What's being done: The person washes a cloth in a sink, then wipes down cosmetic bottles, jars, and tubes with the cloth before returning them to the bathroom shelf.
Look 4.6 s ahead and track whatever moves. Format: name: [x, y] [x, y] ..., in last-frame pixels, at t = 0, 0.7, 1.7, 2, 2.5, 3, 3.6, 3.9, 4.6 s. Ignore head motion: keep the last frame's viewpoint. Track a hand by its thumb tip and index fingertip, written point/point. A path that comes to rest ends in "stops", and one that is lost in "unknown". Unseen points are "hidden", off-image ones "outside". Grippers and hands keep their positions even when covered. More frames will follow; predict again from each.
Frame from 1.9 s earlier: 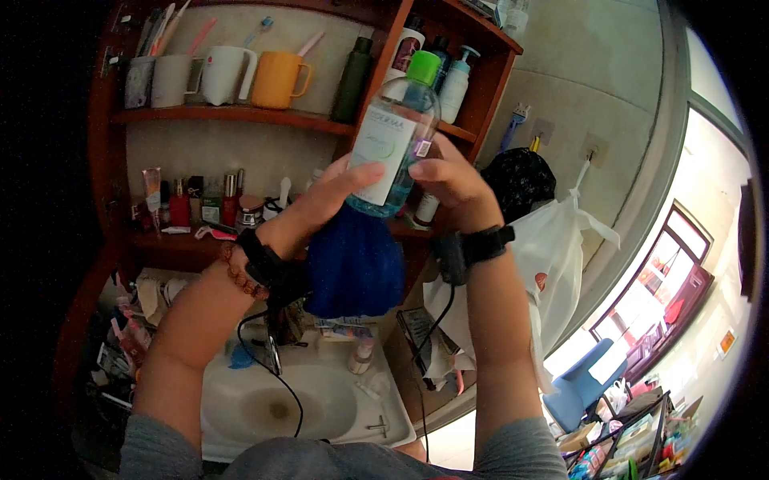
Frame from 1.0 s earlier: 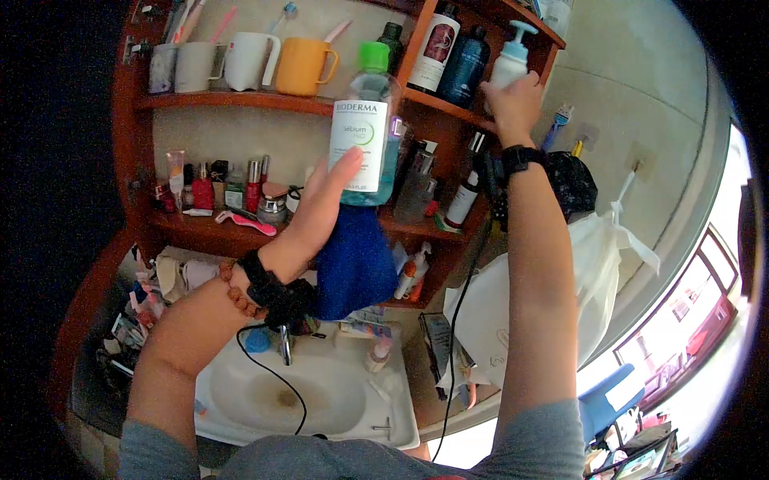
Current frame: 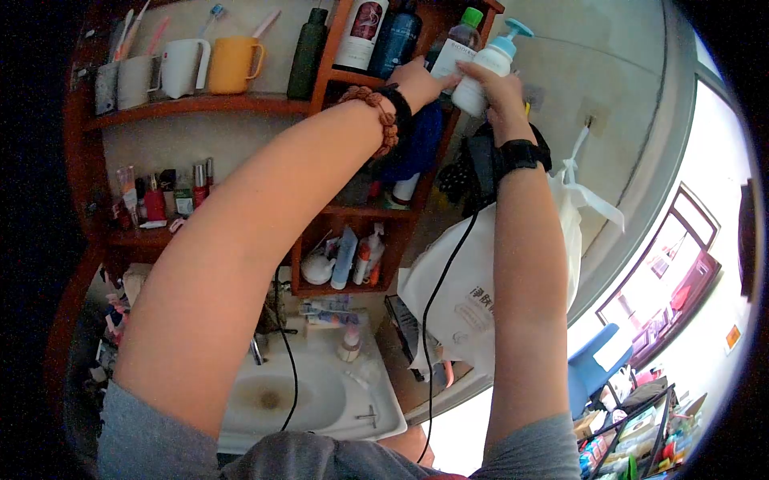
clear Bioderma bottle with green cap: [455, 50] [439, 48] hidden hidden hidden hidden hidden hidden hidden
white pump bottle with blue top: [483, 74] [470, 67] [424, 51] [425, 51] [425, 50] [427, 51] [396, 68] stops
dark blue cloth: [415, 144] [407, 159] [302, 284] [290, 263] [283, 279] [259, 306] [215, 342] [248, 385] [292, 365]
light blue bottle with orange cap: hidden hidden hidden hidden hidden hidden [166, 412] [166, 412] [172, 379]
left hand: [461, 82]/[423, 62] [431, 89]/[427, 81] [331, 213]/[333, 187] [312, 193]/[313, 165] [311, 206]/[314, 177] [274, 234]/[273, 207] [188, 281]/[177, 267] [229, 384]/[217, 367] [179, 381]/[179, 377]
right hand: [462, 62]/[474, 61] [443, 75]/[480, 72] [400, 46]/[437, 46] [410, 56]/[448, 42] [411, 69]/[443, 51] [408, 63]/[450, 52] [212, 347]/[197, 298] [256, 391]/[250, 369] [319, 344]/[306, 334]

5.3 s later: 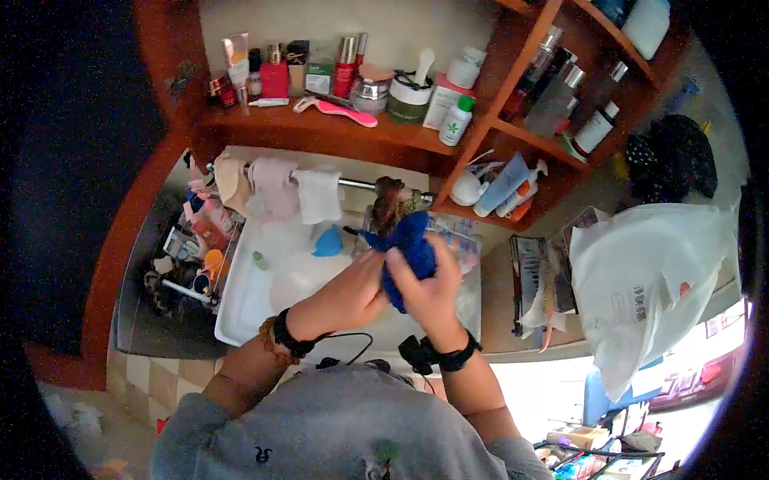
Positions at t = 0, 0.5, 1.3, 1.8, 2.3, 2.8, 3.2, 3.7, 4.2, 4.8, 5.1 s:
dark blue cloth: [406, 256] [439, 217] [394, 287] [425, 255] [432, 252] [411, 265] [410, 288] stops
light blue bottle with orange cap: [292, 262] [362, 216] [404, 234] [348, 198] [394, 284] [406, 221] [257, 83] [283, 65] [296, 71] [299, 72] [308, 71]
left hand: [390, 290]/[402, 261] [366, 225]/[374, 205] [402, 248]/[409, 202] [353, 212]/[347, 203] [397, 297]/[401, 262] [404, 252]/[397, 211] [276, 92]/[260, 70] [290, 69]/[276, 57] [295, 78]/[280, 56] [294, 93]/[281, 66] [303, 91]/[292, 70]
right hand: [392, 253]/[417, 233] [501, 198]/[458, 168] [423, 222]/[391, 231] [475, 254]/[440, 217] [430, 222]/[426, 237] [423, 235]/[401, 232] [423, 254]/[418, 260] [426, 251]/[417, 262] [419, 256]/[414, 262] stops

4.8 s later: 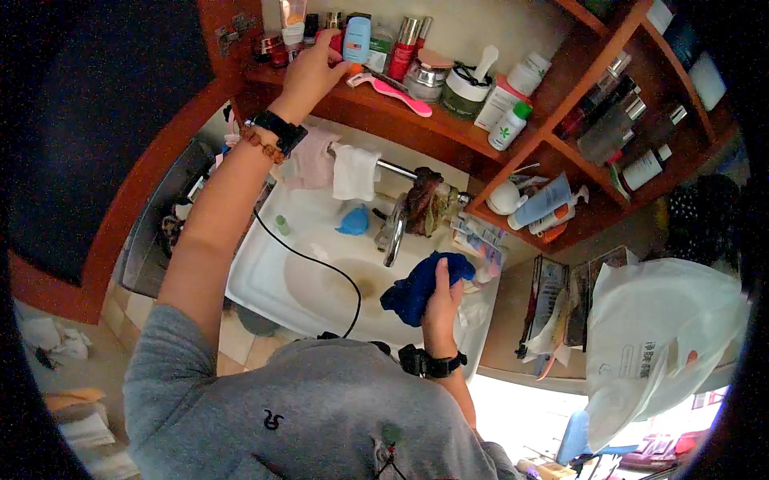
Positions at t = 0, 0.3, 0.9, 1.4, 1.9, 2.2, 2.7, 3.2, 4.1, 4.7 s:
dark blue cloth: [421, 288] [422, 287] [444, 295] [463, 327] [459, 317] [427, 295] [413, 314] [477, 278] [474, 270] [468, 272]
small translucent green bottle: [282, 224] [282, 224] [282, 224] [281, 224] [305, 229] [396, 253] [424, 273] [464, 247] [472, 253] [476, 256]
left hand: [347, 64]/[338, 35] [357, 65]/[349, 41] [300, 138]/[292, 129] [289, 230]/[270, 218] [298, 223]/[301, 216] [404, 280]/[406, 244] [419, 296]/[424, 265] [459, 264]/[468, 219] [453, 291]/[459, 264] [455, 270]/[451, 237]
right hand: [443, 259]/[436, 262] [445, 259]/[438, 262] [480, 269]/[471, 268] [503, 305]/[495, 301] [524, 306]/[501, 286] [479, 286]/[439, 253] [449, 249]/[411, 261] [483, 263]/[461, 244] [503, 246]/[472, 243] [536, 256]/[514, 238]

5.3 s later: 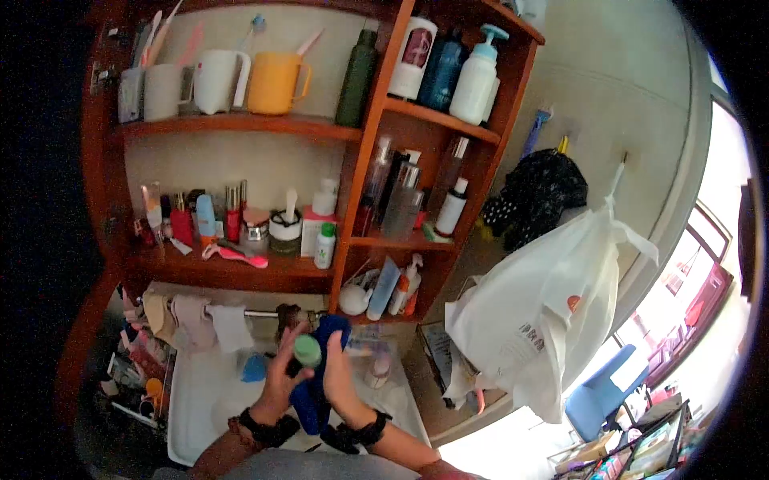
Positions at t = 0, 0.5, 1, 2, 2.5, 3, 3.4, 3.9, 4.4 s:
dark blue cloth: [317, 378] [315, 384] [321, 394] [323, 395] [353, 369] [340, 379] [388, 390] [398, 394] [395, 393]
small translucent green bottle: [305, 354] [285, 281] [288, 242] [307, 239] stops
left hand: [317, 370]/[307, 332] [290, 307]/[273, 268] [294, 254]/[278, 224] [308, 257]/[298, 225] [339, 391]/[334, 358] [327, 390]/[327, 356] [356, 370]/[364, 351] [369, 245]/[370, 214] [369, 234]/[379, 223]
right hand: [332, 332]/[307, 336] [322, 348]/[316, 364] [330, 357]/[321, 369] [334, 361]/[326, 375] [393, 338]/[366, 329] [345, 381]/[349, 386] [396, 365]/[409, 350] [360, 390]/[367, 368] [370, 390]/[377, 375]

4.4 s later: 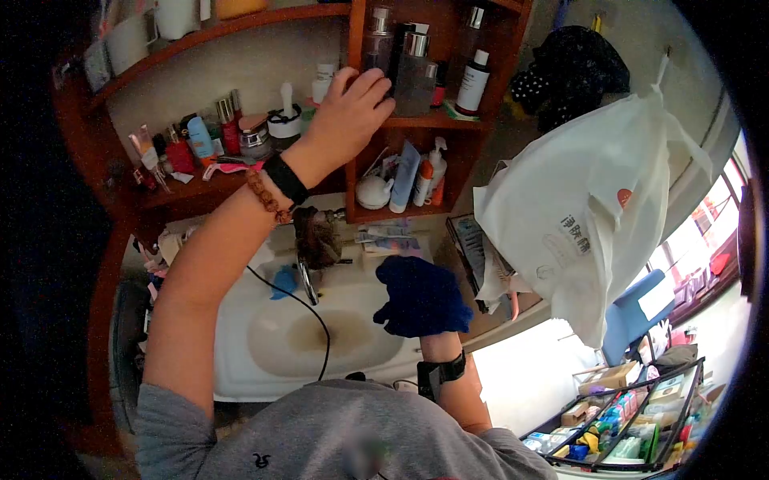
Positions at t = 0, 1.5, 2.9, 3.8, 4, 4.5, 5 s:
dark blue cloth: [422, 296] [417, 295] [357, 336] [375, 324] [379, 322] [352, 301] [344, 285]
left hand: [375, 112]/[386, 99] [397, 286]/[396, 266] [237, 334]/[227, 330] [235, 348]/[218, 343] [230, 350]/[210, 347] [349, 317]/[336, 277] [334, 283]/[336, 272]
right hand: [394, 294]/[400, 276] [389, 280]/[400, 249] [356, 345]/[340, 332] [366, 323]/[357, 309] [369, 325]/[361, 311] [340, 314]/[327, 293] [409, 95]/[437, 94]

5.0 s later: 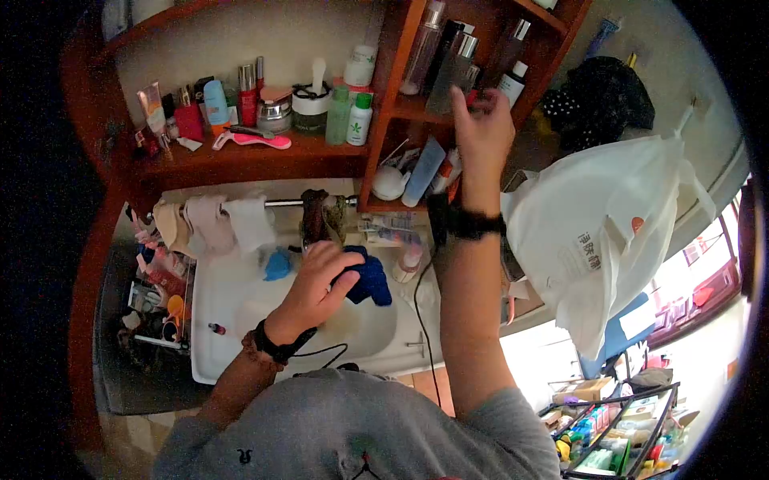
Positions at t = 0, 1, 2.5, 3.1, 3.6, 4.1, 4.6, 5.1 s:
dark blue cloth: [364, 277] [324, 302] [316, 334] [390, 330] [409, 343] [404, 331] [412, 331] [412, 331]
frosted glass bottle with silver cap: [451, 76] [437, 90] [229, 302] [213, 275] [210, 270] [211, 268] [213, 266] [218, 260]
small clear bottle with silver cap: hidden hidden hidden hidden hidden hidden [460, 82] [421, 117]
left hand: [355, 274]/[357, 263] [345, 284]/[326, 234] [235, 303]/[227, 289] [217, 279]/[209, 270] [218, 278]/[209, 266] [218, 288]/[206, 274] [339, 194]/[338, 171] [360, 181]/[349, 144]
right hand: [453, 95]/[478, 98] [437, 95]/[433, 91] [329, 337]/[333, 332] [400, 334]/[400, 325] [422, 356]/[424, 342] [398, 313]/[406, 300] [455, 91]/[483, 86] [407, 137]/[431, 123]

